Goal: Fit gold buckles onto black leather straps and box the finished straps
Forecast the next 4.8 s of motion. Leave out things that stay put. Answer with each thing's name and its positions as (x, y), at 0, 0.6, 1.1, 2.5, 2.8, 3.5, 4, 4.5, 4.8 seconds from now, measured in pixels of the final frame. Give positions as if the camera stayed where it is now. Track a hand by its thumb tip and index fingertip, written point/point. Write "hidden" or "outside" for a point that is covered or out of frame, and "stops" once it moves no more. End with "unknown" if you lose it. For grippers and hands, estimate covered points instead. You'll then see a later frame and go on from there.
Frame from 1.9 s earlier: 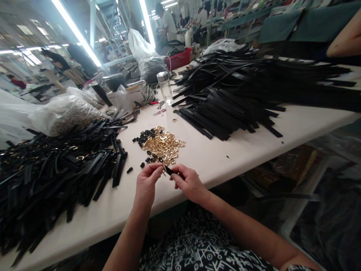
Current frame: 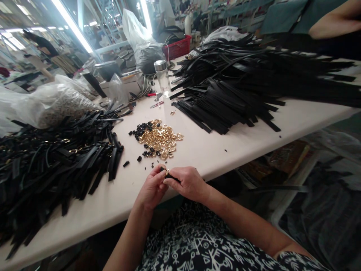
black leather strap: (173, 178) (173, 174) (172, 176) (164, 172) (166, 176) (171, 178) (168, 187) (167, 187) (168, 174)
gold buckle: (167, 172) (168, 173) (165, 173) (168, 172) (167, 176) (169, 176) (168, 182) (166, 184) (165, 177)
left hand: (167, 171)/(164, 169) (169, 180)/(168, 176) (162, 172)/(161, 170) (167, 173)/(164, 172) (164, 174)/(161, 175) (161, 180)/(165, 176) (166, 189)/(168, 182) (165, 183)/(165, 182) (166, 179)/(164, 180)
right hand: (164, 180)/(174, 184) (168, 174)/(172, 185) (169, 180)/(173, 185) (172, 178)/(169, 180) (170, 182)/(170, 186) (169, 177)/(180, 186) (167, 189)/(176, 196) (169, 181)/(185, 185) (169, 167)/(173, 167)

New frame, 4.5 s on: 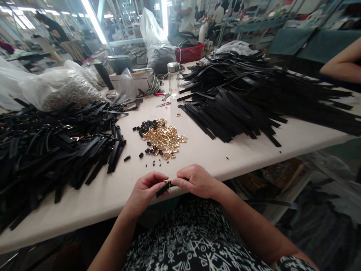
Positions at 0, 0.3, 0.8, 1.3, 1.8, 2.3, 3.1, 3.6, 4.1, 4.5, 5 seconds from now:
black leather strap: (168, 186) (171, 174) (176, 153) (168, 145) (165, 149) (163, 151) (158, 156) (160, 155) (159, 151) (162, 152) (157, 157)
gold buckle: (168, 183) (167, 177) (169, 168) hidden hidden hidden hidden hidden hidden hidden hidden
small black keeper loop: (141, 155) (141, 155) (141, 155) (141, 155) (143, 155) (162, 167) (164, 169) (167, 171) (166, 168) (166, 167) (165, 165)
left hand: (167, 182)/(166, 181) (168, 178)/(166, 179) (170, 173)/(170, 172) (150, 162)/(150, 163) (143, 157)/(146, 157) (163, 166)/(163, 164) (163, 170)/(163, 168) (164, 173)/(165, 171) (168, 172)/(170, 168) (168, 170)/(165, 169) (163, 161)/(160, 167)
right hand: (171, 181)/(186, 187) (173, 167)/(176, 168) (167, 171)/(165, 167) (174, 164)/(172, 168) (171, 167)/(171, 171) (169, 169)/(169, 172) (166, 173)/(170, 178) (166, 174)/(169, 179) (168, 173)/(164, 173) (170, 166)/(168, 169) (169, 170)/(168, 173)

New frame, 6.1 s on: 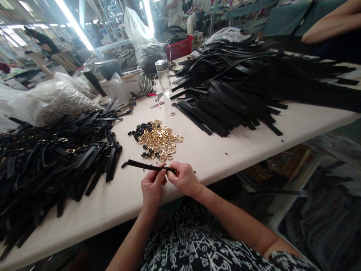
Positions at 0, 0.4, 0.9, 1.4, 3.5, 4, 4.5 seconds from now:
black leather strap: (151, 168) (153, 163) (149, 171) (146, 184) hidden hidden hidden
black leather strap: hidden hidden hidden hidden hidden (171, 160) (173, 179)
left hand: (163, 169)/(163, 165) (164, 170)/(167, 166) (159, 176)/(162, 171) (162, 177)/(161, 178) unknown
right hand: (168, 172)/(170, 177) (165, 175)/(168, 180) (164, 177)/(165, 181) (165, 182)/(167, 185) (211, 132)/(211, 133) (197, 170)/(201, 175) (198, 181)/(200, 186)

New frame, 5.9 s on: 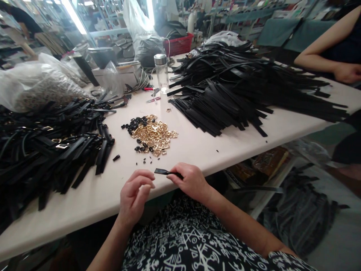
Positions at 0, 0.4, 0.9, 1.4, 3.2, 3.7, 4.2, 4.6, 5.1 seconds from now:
black leather strap: (171, 173) (164, 180) (169, 179) (168, 177) hidden hidden (148, 198) (158, 194) (164, 177)
left hand: (153, 182)/(155, 185) (155, 176)/(152, 171) (156, 174)/(153, 162) (156, 173)/(156, 163) (136, 204)/(147, 194) (140, 206)/(152, 191) (150, 205)/(154, 195) (151, 193)/(152, 197) (156, 176)/(156, 180)
right hand: (168, 176)/(170, 178) (167, 179)/(166, 185) (163, 180)/(164, 179) (163, 180)/(167, 182) unknown

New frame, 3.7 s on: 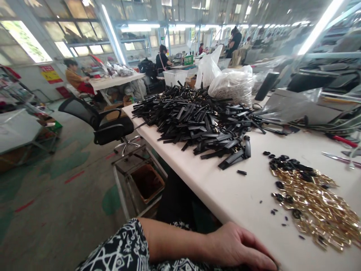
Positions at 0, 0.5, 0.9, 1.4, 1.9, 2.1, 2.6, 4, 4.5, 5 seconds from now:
black leather strap: hidden (275, 267) outside outside outside outside outside outside outside outside
gold buckle: hidden hidden hidden hidden hidden hidden (301, 236) outside outside (317, 265)
left hand: (273, 268)/(275, 262) outside/(275, 270) outside (312, 269)/(295, 265) (302, 230)/(306, 231) (298, 229)/(301, 229) (295, 230)/(299, 237) outside/(322, 257) outside (323, 270)/(306, 253)

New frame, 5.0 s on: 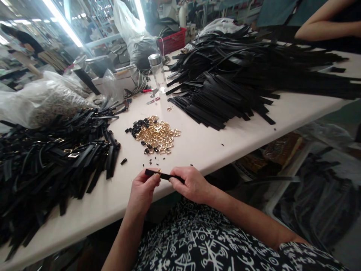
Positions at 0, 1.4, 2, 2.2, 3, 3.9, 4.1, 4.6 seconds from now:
black leather strap: (166, 177) (166, 176) (167, 178) (170, 177) (170, 177) (165, 141) (171, 134) (169, 141)
gold buckle: (159, 173) (168, 176) (167, 179) (170, 175) (163, 181) hidden hidden hidden
left hand: (159, 174)/(157, 172) (159, 175)/(159, 174) (163, 179)/(160, 179) (160, 183)/(161, 180) (165, 184)/(164, 182) (168, 168)/(168, 170) (156, 163)/(156, 162) (147, 151)/(149, 150)
right hand: (171, 179)/(172, 184) (167, 180)/(169, 183) (168, 181)/(170, 188) (169, 180)/(174, 187) (167, 178)/(177, 177) (164, 164)/(160, 164) (172, 158)/(170, 160) (174, 160)/(175, 164)

